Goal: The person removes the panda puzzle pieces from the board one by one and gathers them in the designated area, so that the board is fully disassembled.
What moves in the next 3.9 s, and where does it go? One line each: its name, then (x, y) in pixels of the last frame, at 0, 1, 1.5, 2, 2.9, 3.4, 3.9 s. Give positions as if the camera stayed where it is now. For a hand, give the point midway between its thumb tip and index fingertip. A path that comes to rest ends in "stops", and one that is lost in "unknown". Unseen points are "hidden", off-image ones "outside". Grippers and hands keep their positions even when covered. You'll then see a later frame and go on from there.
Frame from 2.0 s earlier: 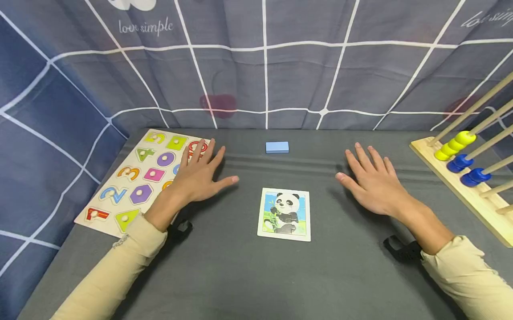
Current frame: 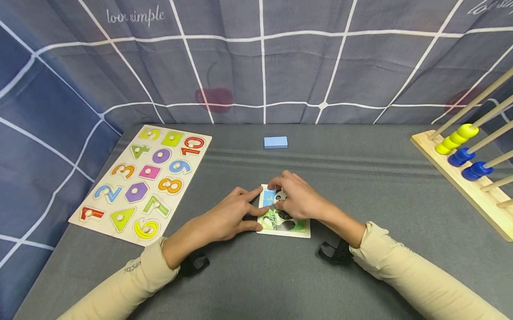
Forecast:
blue sky corner puzzle piece: (270, 196) (269, 195) (269, 195) (271, 194) (313, 195) (325, 194) (325, 194)
right hand: (270, 200) (268, 197) (270, 196) (273, 194) (314, 195) (326, 195) (324, 195)

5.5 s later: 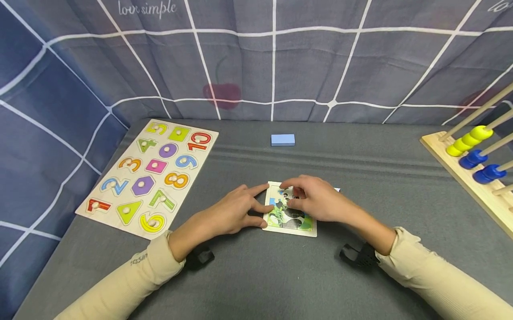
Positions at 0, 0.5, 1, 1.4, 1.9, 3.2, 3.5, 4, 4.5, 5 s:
panda face puzzle piece: (288, 194) (290, 194) (290, 194) (291, 195) (291, 197) (295, 200) (303, 198) (327, 202) (354, 198) (353, 196)
right hand: (283, 198) (281, 201) (282, 201) (286, 194) (287, 198) (296, 206) (302, 201) (331, 203) (357, 198) (356, 197)

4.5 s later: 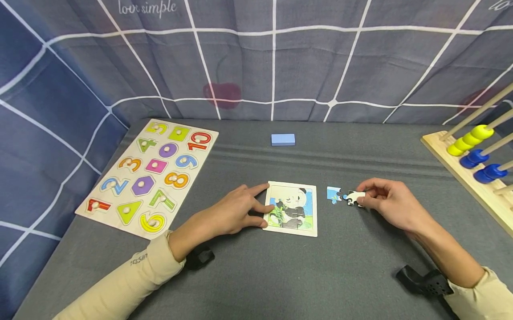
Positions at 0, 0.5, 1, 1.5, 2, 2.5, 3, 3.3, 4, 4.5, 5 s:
right hand: (357, 198) (356, 197) (357, 198) (355, 197) (352, 193) (321, 197) (301, 205) (301, 205) (302, 204) (306, 195) (303, 196)

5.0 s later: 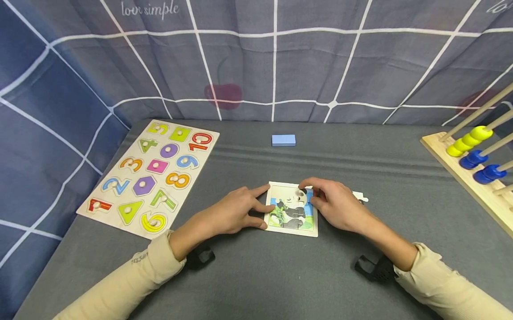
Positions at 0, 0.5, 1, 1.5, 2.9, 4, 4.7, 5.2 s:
panda ear and sky corner puzzle piece: (306, 195) (310, 194) (337, 199) (379, 200) (378, 200) hidden (378, 201) (378, 201)
right hand: (304, 196) (309, 194) (337, 198) (381, 198) (377, 199) (334, 203) (281, 208) (278, 209)

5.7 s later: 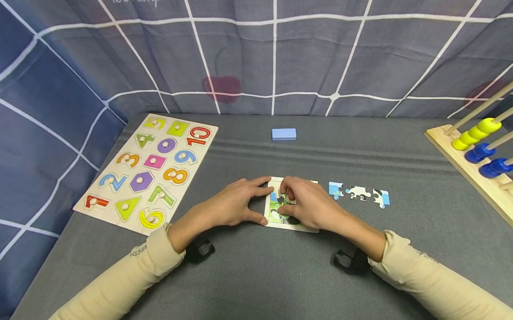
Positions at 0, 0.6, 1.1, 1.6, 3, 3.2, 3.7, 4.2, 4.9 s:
blue and green bamboo puzzle piece: (277, 202) (277, 201) (276, 201) (279, 200) (339, 208) stops
right hand: (279, 206) (280, 205) (280, 204) (281, 202) (342, 211) (344, 211) (340, 211) stops

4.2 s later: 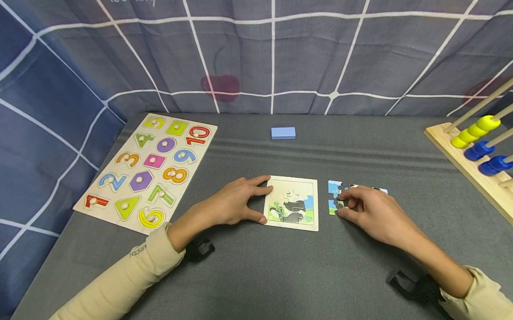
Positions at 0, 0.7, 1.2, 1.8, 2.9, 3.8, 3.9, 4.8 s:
right hand: (339, 209) (338, 210) (339, 211) (327, 208) (290, 205) (289, 203) stops

